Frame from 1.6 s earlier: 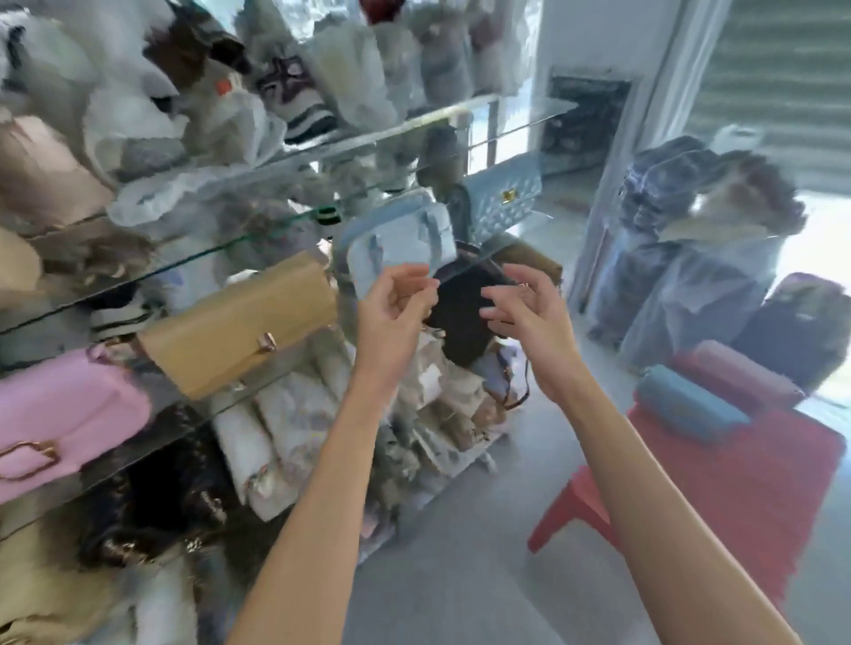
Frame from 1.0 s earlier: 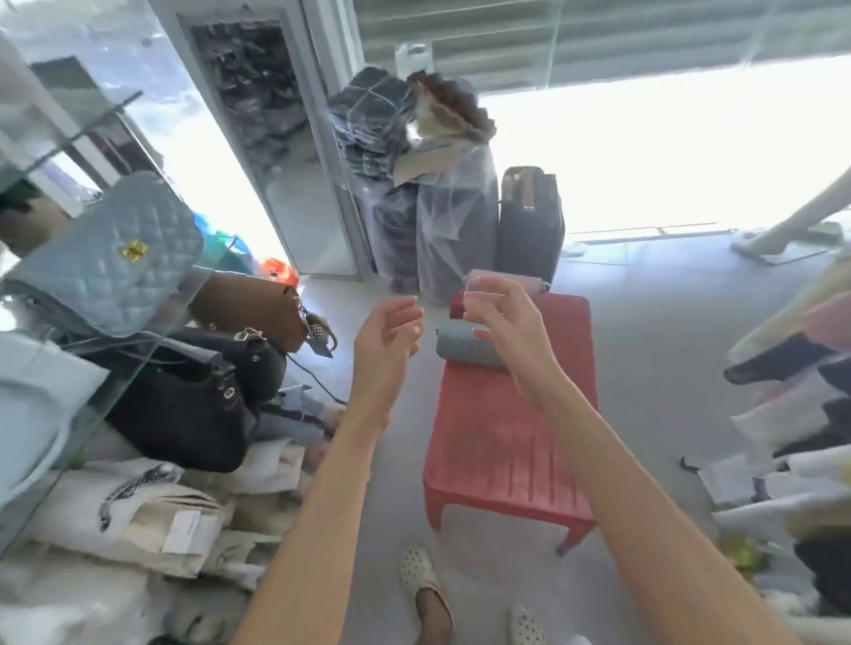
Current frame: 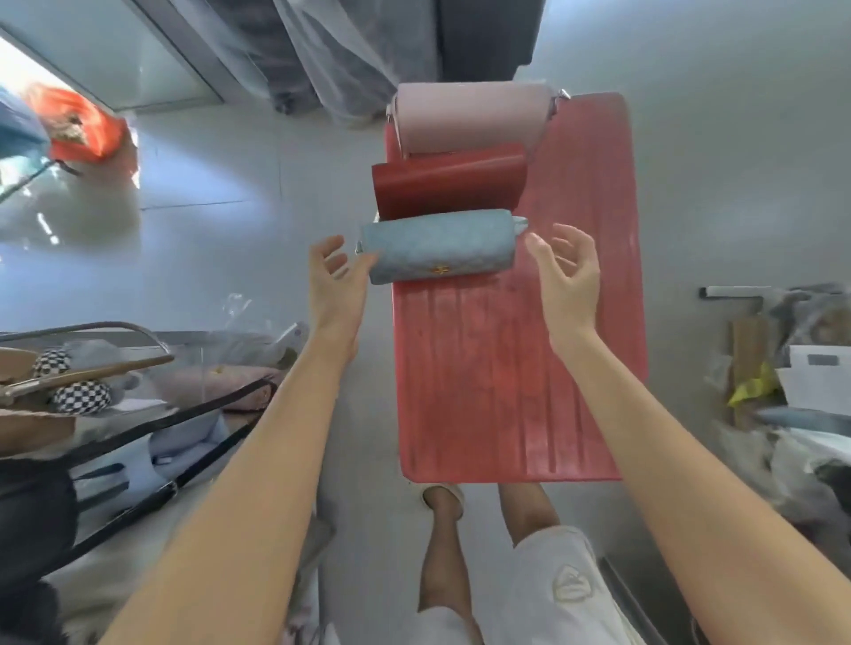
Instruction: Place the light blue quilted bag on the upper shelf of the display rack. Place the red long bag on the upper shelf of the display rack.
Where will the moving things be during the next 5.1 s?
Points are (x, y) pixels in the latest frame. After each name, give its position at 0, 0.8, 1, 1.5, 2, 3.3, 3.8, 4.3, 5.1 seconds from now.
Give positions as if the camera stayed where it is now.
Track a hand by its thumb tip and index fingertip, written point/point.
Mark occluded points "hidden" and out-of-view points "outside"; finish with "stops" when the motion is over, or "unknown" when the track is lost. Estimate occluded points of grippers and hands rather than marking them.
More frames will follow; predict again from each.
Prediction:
light blue quilted bag: (440, 246) (457, 265) (467, 280) (307, 541) hidden hidden hidden hidden hidden
left hand: (377, 251)/(347, 237) (426, 274)/(390, 271) (430, 298)/(395, 286) outside unknown
right hand: (528, 235)/(546, 227) (492, 252)/(503, 233) (501, 264)/(515, 250) (398, 532)/(410, 363) unknown

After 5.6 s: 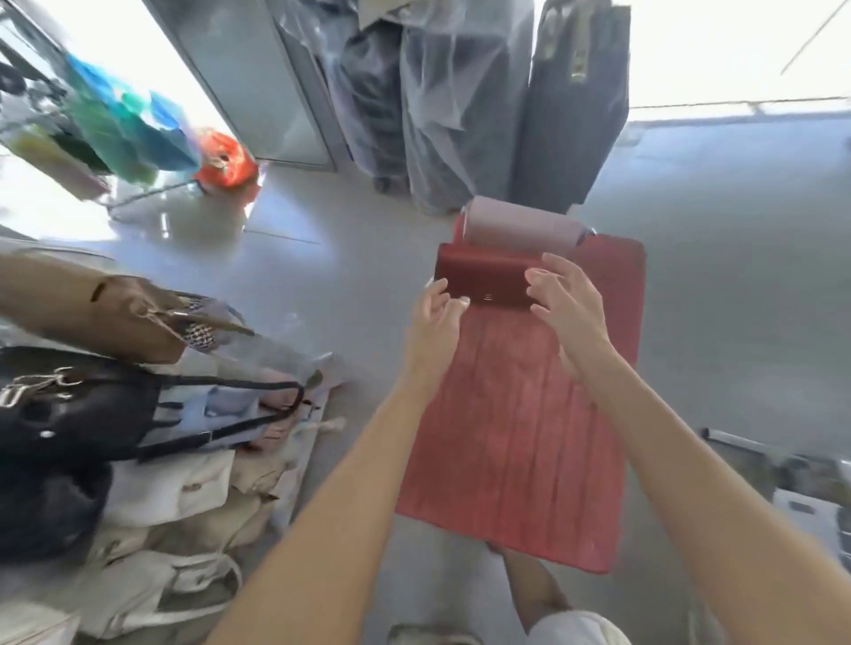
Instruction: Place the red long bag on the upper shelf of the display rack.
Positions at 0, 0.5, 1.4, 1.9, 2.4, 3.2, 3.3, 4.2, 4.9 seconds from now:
red long bag with silver clasp: (489, 277) (496, 271) (407, 288) outside hidden hidden hidden hidden hidden
left hand: (463, 305)/(450, 288) (470, 273)/(437, 259) (347, 317)/(324, 286) outside unknown
right hand: (532, 276)/(540, 256) (536, 282)/(551, 270) (436, 289)/(473, 244) outside unknown

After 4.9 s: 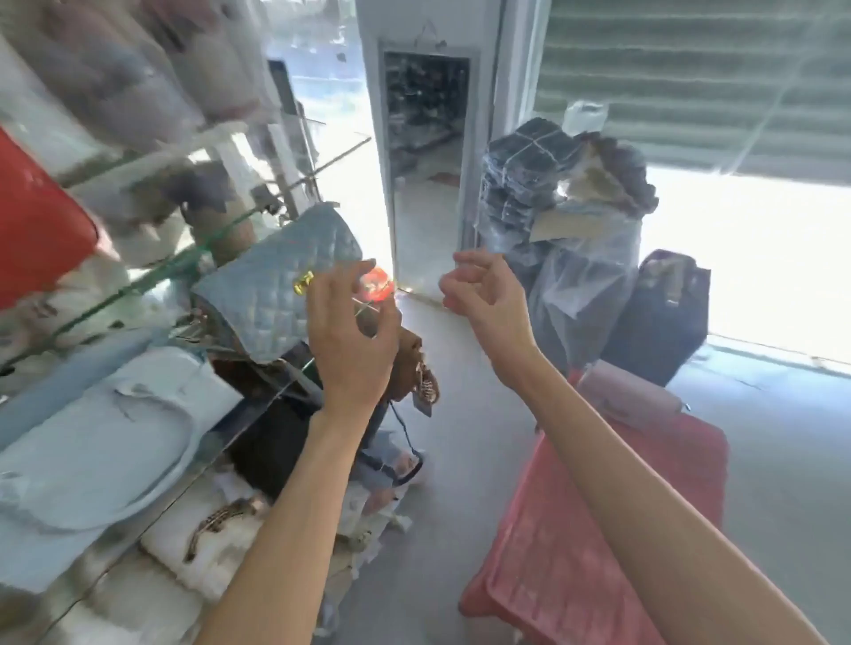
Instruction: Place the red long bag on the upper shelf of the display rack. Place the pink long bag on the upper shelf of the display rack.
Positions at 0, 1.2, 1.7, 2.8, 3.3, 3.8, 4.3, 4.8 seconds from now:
dusty pink long bag with H clasp: (628, 394) (635, 385) (627, 387) (636, 362) (468, 207) (237, 90) (207, 65) (215, 82)
left hand: (384, 299)/(370, 266) (617, 370)/(583, 359) (622, 375)/(592, 360) (623, 357)/(544, 318) (426, 204)/(290, 121) (133, 106)/outside (95, 83)/outside (126, 107)/(23, 15)
right hand: (445, 286)/(454, 263) (670, 392)/(700, 399) (641, 400)/(668, 398) (674, 343)/(705, 309) (531, 155)/(534, 132) (288, 29)/(339, 0) outside (256, 21)/(271, 12)

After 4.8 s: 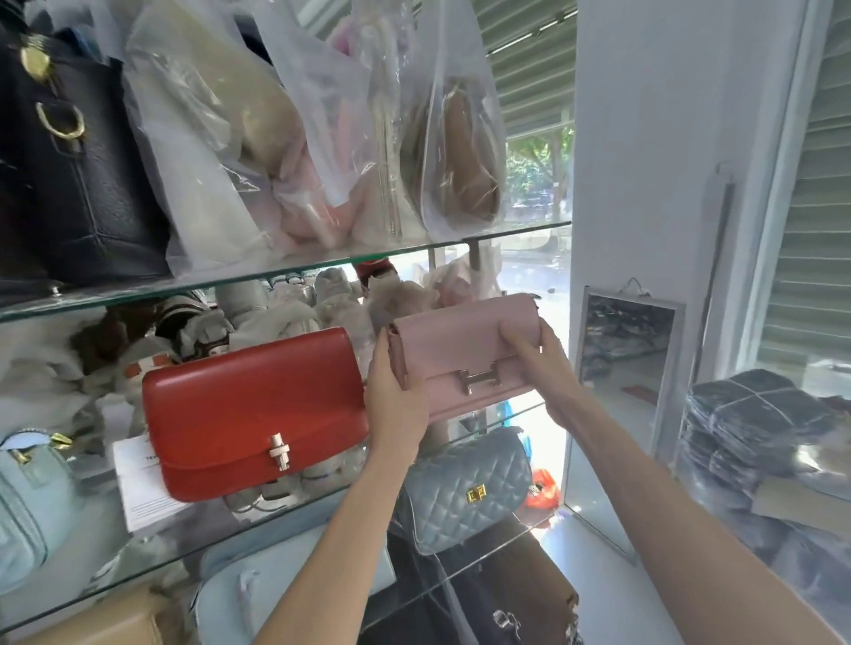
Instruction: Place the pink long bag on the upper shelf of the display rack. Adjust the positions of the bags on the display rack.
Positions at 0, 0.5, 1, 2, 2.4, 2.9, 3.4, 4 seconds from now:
left hand: (415, 368)/(391, 324) (428, 389)/(378, 334) (429, 394)/(390, 347) (417, 448)/(387, 403) (283, 484)/(244, 436) (183, 484)/(151, 450) (174, 466)/(184, 483) (154, 476)/(181, 478)
right hand: (501, 327)/(511, 317) (508, 328)/(505, 313) (513, 331)/(513, 316) (548, 341)/(552, 321) (445, 373)/(423, 360) (373, 380)/(355, 389) (344, 399)/(356, 381) (341, 399)/(349, 383)

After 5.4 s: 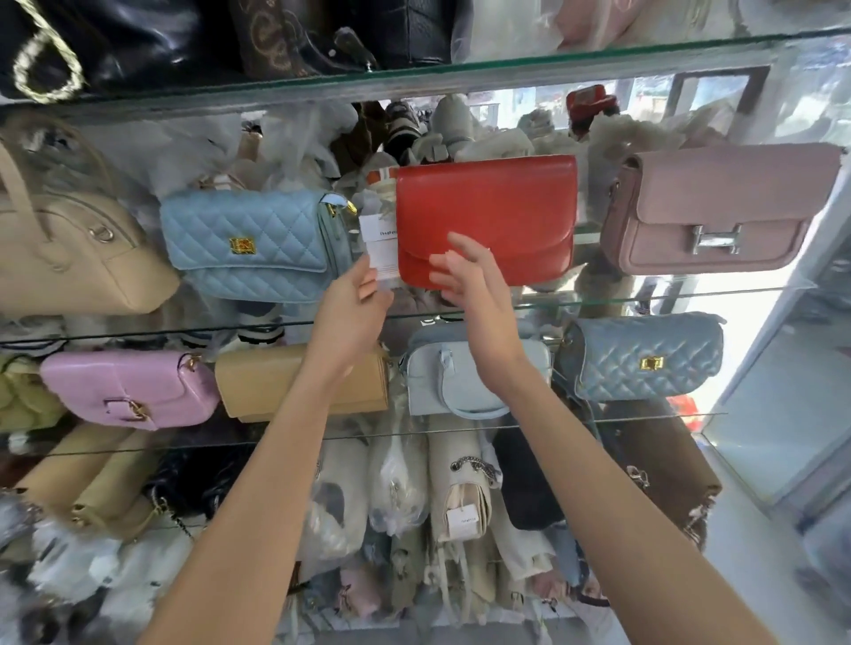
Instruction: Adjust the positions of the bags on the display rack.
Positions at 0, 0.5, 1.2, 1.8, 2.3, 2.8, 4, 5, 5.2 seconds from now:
light blue quilted bag: (255, 246) (255, 246) (271, 245) (276, 245) (278, 245) (301, 243) stops
beige handbag with round handles: (77, 255) (77, 255) (77, 255) (77, 255) (77, 255) (77, 255) (90, 251) (115, 248) (117, 249)
left hand: (387, 291)/(380, 250) (209, 302)/(195, 278) (113, 246)/(168, 232) (128, 242)/(160, 229) (148, 244)/(171, 235) (154, 301)/(117, 257) outside outside outside
right hand: (445, 256)/(443, 236) (303, 249)/(333, 240) (330, 226)/(315, 223) (324, 221)/(315, 223) (310, 220)/(325, 220) (250, 293)/(292, 256) (18, 242)/(104, 233) (28, 242)/(116, 233) (65, 252)/(119, 238)

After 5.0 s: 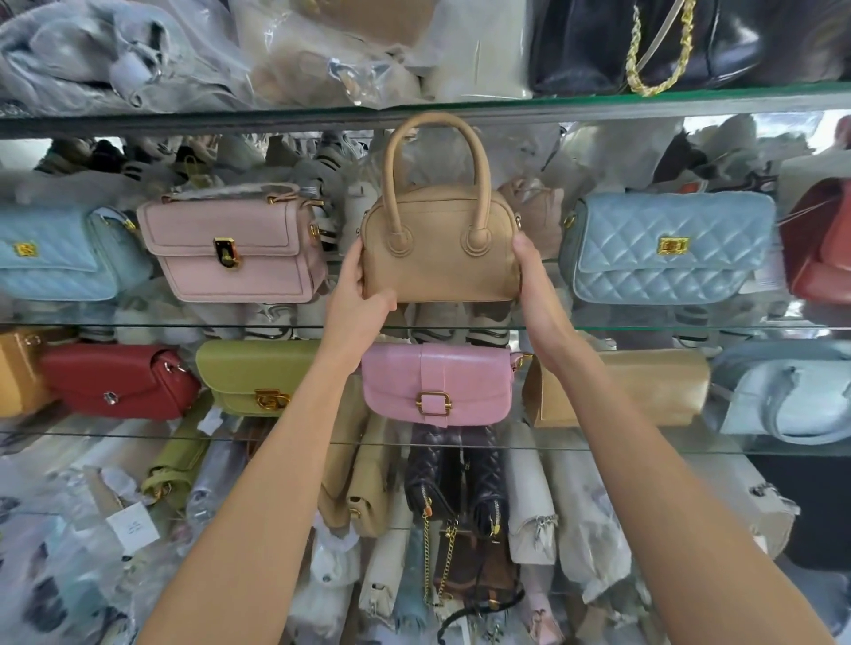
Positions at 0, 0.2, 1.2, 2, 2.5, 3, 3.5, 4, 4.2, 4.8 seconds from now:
beige handbag with round handles: (440, 245) (438, 245) (491, 246) stops
pale pink top-handle bag with gold clasp: (233, 250) (233, 250) (258, 249) (248, 249) (242, 250) stops
light blue quilted bag: (66, 253) (66, 253) (66, 253) (66, 253) (66, 253) (66, 253) (88, 251) (92, 252) stops
left hand: (392, 307)/(359, 241) (379, 304)/(355, 255) (180, 287)/(161, 242) (174, 281)/(160, 234) (175, 286)/(158, 243) (0, 298)/outside outside outside outside outside
right hand: (515, 230)/(508, 229) (518, 243)/(522, 233) (268, 244)/(315, 230) (266, 240)/(300, 233) (270, 263)/(291, 237) (170, 318)/(193, 293) (36, 285)/(114, 252) (62, 306)/(89, 260) (49, 305)/(84, 259) (37, 301)/(93, 256)

